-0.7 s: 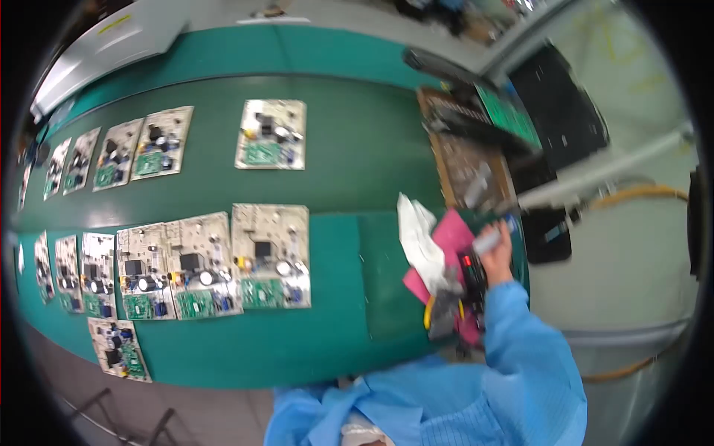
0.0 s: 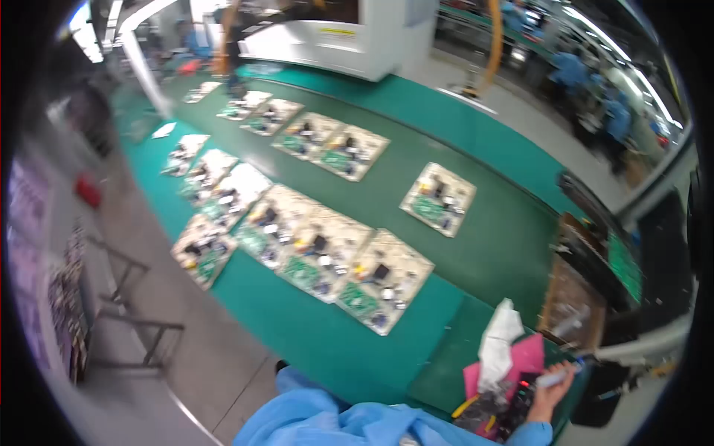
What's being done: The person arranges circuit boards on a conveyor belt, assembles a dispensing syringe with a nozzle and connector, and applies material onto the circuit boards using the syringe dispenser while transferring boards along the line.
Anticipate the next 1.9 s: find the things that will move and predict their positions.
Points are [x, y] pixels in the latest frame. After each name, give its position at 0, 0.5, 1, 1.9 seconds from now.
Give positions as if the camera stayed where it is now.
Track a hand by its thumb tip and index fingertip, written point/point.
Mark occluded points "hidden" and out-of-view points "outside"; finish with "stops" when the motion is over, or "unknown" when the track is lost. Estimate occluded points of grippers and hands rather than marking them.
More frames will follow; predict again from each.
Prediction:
dispensing syringe with blue cap: [556, 376] [563, 367] [584, 328] [630, 401]
left hand: [399, 390]/[397, 387] [381, 396]/[381, 389] [426, 244]/[437, 226] outside
right hand: [573, 368]/[566, 362] [584, 358]/[579, 355] [600, 320]/[597, 315] unknown

